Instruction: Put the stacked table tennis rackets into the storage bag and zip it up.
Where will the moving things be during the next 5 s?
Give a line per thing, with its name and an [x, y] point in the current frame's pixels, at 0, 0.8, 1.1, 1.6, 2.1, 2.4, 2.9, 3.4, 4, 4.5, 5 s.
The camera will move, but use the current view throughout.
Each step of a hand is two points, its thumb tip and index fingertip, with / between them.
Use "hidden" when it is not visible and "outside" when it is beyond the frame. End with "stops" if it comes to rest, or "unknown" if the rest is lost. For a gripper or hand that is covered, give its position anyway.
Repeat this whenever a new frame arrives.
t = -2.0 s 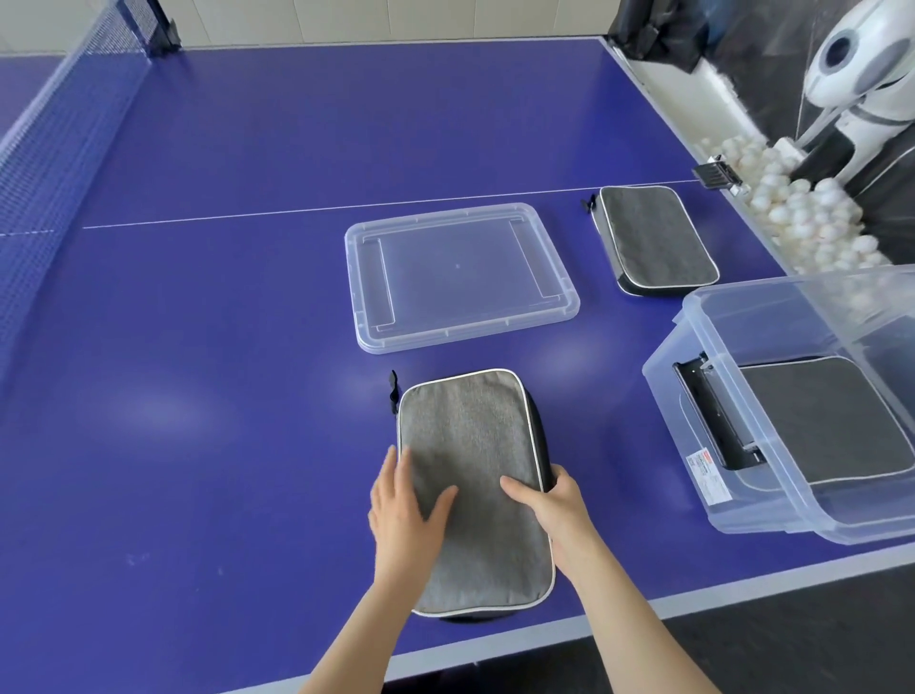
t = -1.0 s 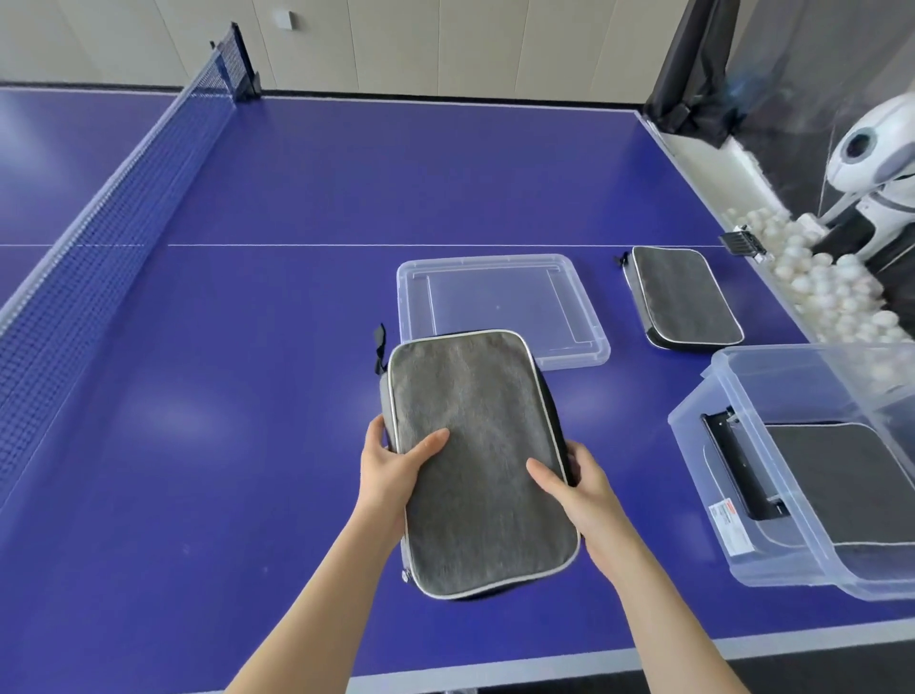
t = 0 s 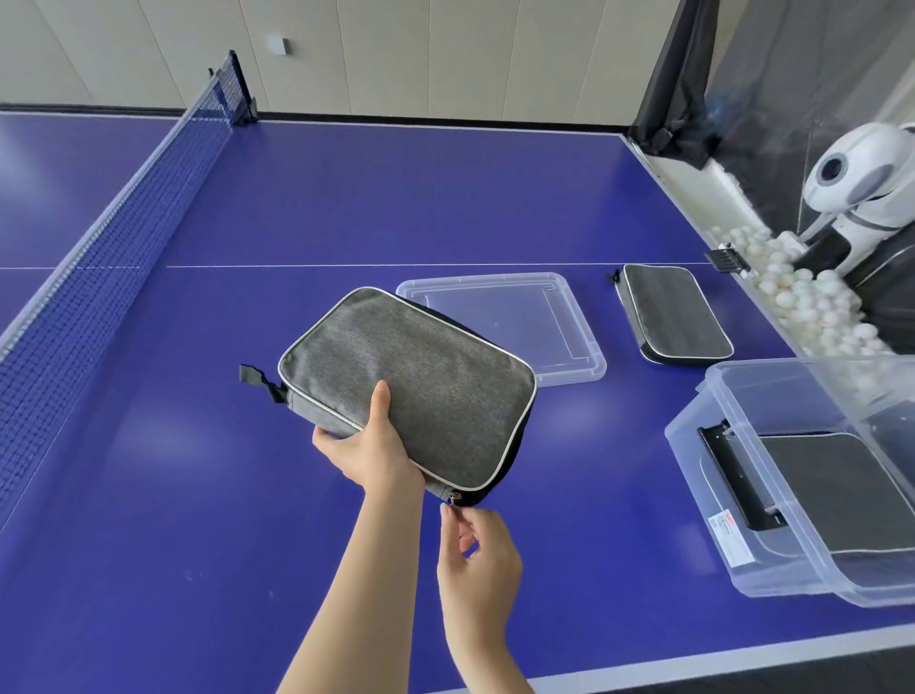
gray zippered racket bag: [409, 391] [402, 385] [399, 386] [396, 386] [403, 388] [411, 397] [438, 407] [440, 402] [459, 466] [437, 489] [414, 512]
left hand: [383, 378]/[340, 409] [378, 375]/[336, 406] [372, 375]/[334, 406] [372, 375]/[334, 405] [375, 378]/[337, 407] [380, 379]/[339, 404] [404, 388]/[367, 391] [396, 381]/[364, 369] [423, 435]/[405, 375] [422, 455]/[433, 379] [430, 471]/[456, 394]
right hand: [445, 507]/[442, 518] [442, 505]/[439, 525] [436, 511]/[422, 539] [442, 506]/[446, 534] [475, 505]/[473, 525] [522, 492]/[518, 519] [589, 450]/[582, 456] [579, 408]/[574, 411] [586, 357]/[580, 362] [562, 335]/[556, 344] [506, 336]/[514, 343]

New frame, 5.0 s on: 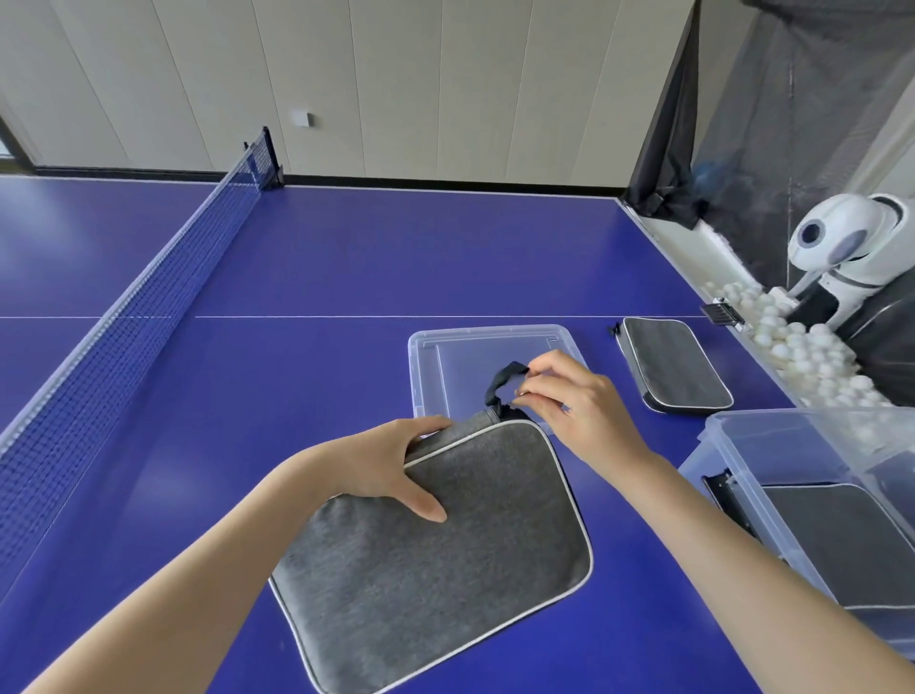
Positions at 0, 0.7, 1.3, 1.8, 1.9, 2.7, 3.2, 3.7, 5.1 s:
gray zippered racket bag: [433, 554] [436, 467] [436, 471] [508, 465] [531, 469] outside outside outside [895, 519]
left hand: [448, 513]/[471, 440] [426, 438]/[405, 387] [407, 430]/[389, 408] [482, 421]/[470, 394] [502, 424]/[487, 394] outside/[890, 483] outside [904, 398]/[852, 386] [800, 521]/[763, 500]
right hand: [518, 387]/[524, 393] [543, 385]/[552, 371] [483, 418]/[488, 416] [565, 423]/[571, 423] [587, 428]/[590, 428] outside outside outside [906, 504]/[895, 503]

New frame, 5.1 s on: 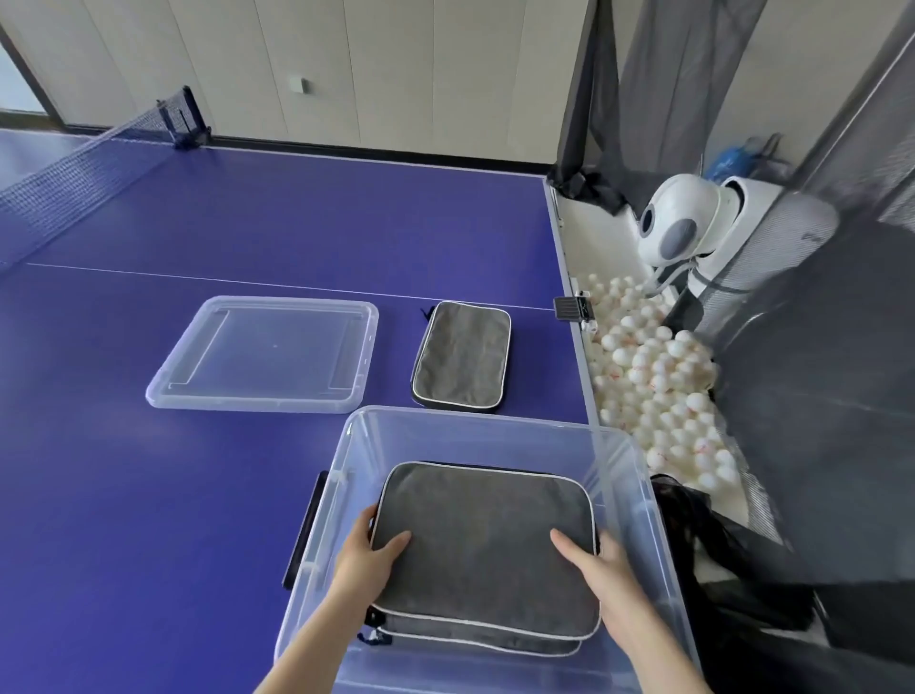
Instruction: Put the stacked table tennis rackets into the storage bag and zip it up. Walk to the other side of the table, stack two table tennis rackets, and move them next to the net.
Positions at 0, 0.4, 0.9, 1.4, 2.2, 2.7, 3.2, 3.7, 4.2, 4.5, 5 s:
left hand: [409, 535]/[392, 507] [409, 541]/[384, 510] [411, 542]/[386, 513] [428, 512]/[415, 473] [291, 495]/[257, 451] outside outside outside outside outside outside
right hand: [547, 538]/[554, 535] [544, 547]/[557, 551] [545, 546]/[565, 552] [548, 510]/[572, 480] [394, 464]/[406, 428] [12, 664]/[50, 584] outside outside outside outside outside

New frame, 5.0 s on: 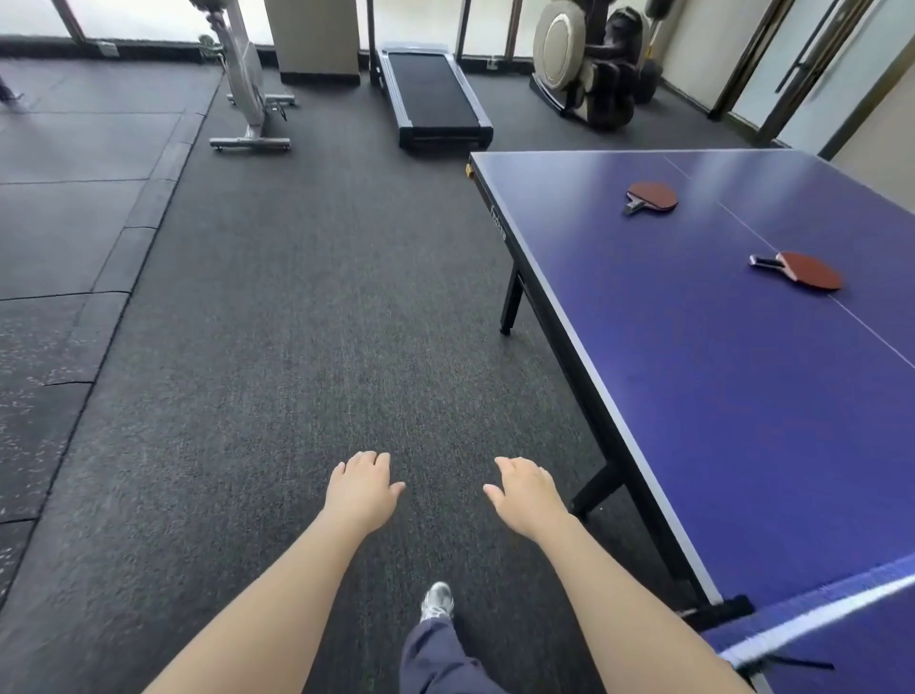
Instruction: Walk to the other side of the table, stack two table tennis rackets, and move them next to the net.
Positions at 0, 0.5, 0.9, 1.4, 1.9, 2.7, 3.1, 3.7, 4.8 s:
red racket with gray handle: [650, 197] [650, 197] [650, 197] [650, 197] [650, 197] [650, 197] [650, 197] [651, 192] [626, 239]
red racket with red-and-black handle: [803, 270] [803, 270] [803, 270] [803, 270] [803, 270] [803, 270] [803, 270] [803, 269] [666, 244]
left hand: [403, 475]/[386, 454] [456, 345]/[444, 327] [477, 264]/[469, 257] [516, 209]/[514, 202] [585, 203]/[586, 195] [644, 206]/[629, 198] [645, 214]/[627, 202] [643, 201]/[636, 202] [608, 255]/[603, 251]
right hand: [488, 480]/[499, 455] [529, 367]/[540, 357] [535, 295]/[548, 294] [568, 249]/[584, 250] [630, 247]/[646, 251] [729, 247]/[745, 261] [756, 247]/[767, 268] [765, 254]/[766, 269] [622, 249]/[627, 249]

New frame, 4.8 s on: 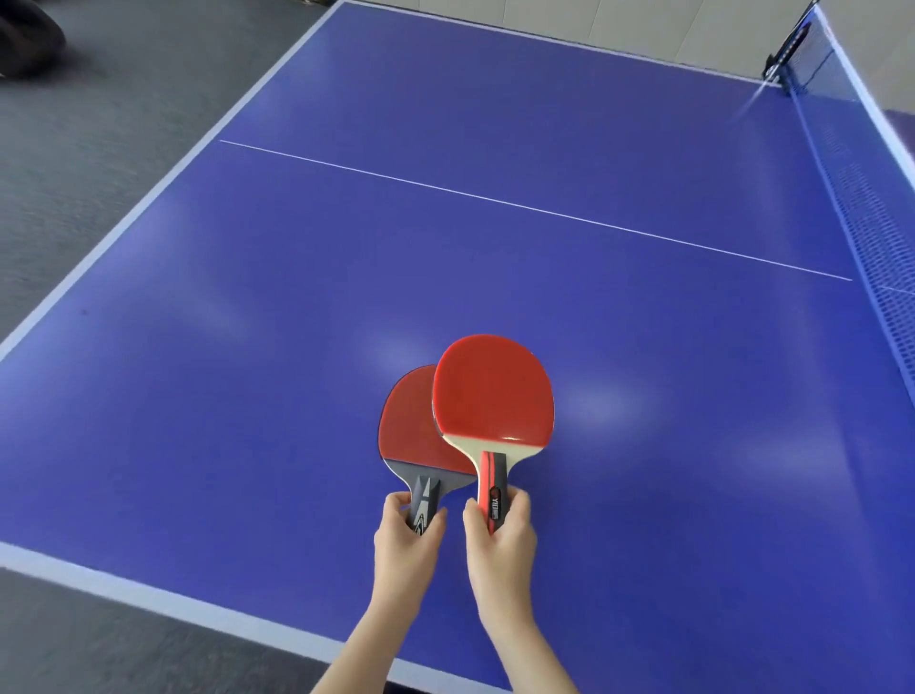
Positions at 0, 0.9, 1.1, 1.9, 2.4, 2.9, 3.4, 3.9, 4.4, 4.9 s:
red racket with gray handle: [416, 426] [394, 446] [393, 448] hidden hidden hidden hidden hidden hidden hidden
red racket with red-and-black handle: [493, 402] [452, 443] [452, 443] [445, 447] [491, 489] [559, 548] outside outside outside outside
left hand: [445, 511]/[427, 506] [424, 503]/[442, 546] [429, 499]/[439, 544] [436, 517]/[433, 526] [457, 571]/[453, 571] [509, 625]/[503, 621] outside outside outside outside
right hand: [471, 503]/[482, 502] [419, 533]/[438, 524] [413, 549]/[439, 518] [493, 467]/[497, 472] [527, 499]/[534, 505] [603, 576]/[608, 579] outside outside outside outside

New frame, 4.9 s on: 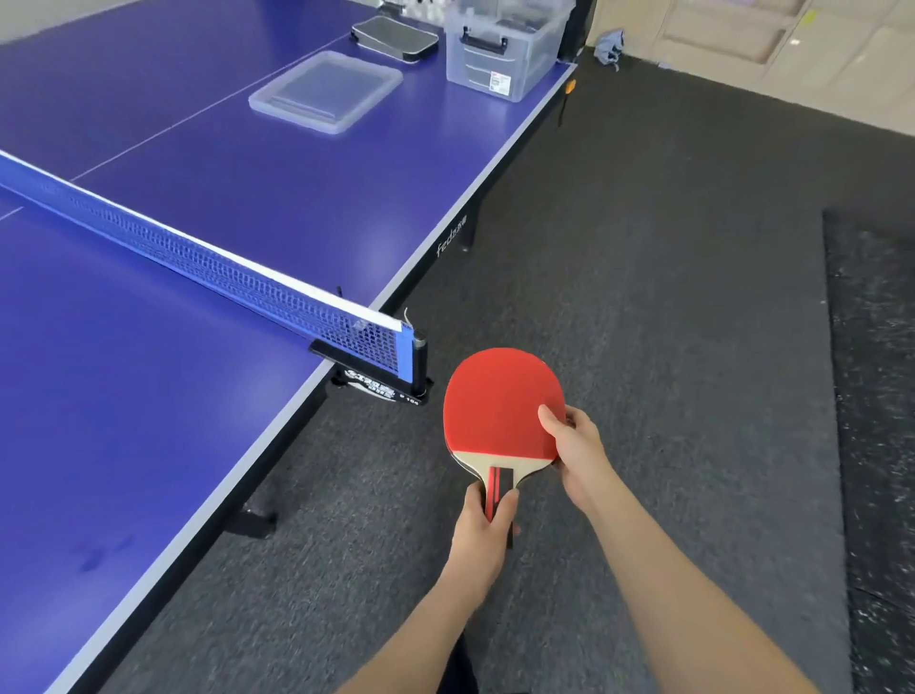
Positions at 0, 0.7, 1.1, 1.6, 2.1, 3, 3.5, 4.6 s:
red racket with red-and-black handle: [505, 415] [532, 252] [528, 191] [453, 158] [359, 182] [277, 242] [280, 245] [287, 240]
left hand: [511, 490]/[506, 501] [545, 309]/[542, 316] [545, 239]/[541, 246] [477, 198]/[475, 205] [395, 208]/[399, 215] [313, 258]/[325, 265] [318, 261]/[321, 269] [332, 262]/[305, 287]
right hand: [540, 406]/[549, 404] [553, 250]/[556, 255] [545, 188]/[545, 196] [466, 155]/[468, 165] [366, 177]/[371, 186] [282, 235]/[290, 243] [285, 238]/[297, 238] [316, 221]/[306, 216]

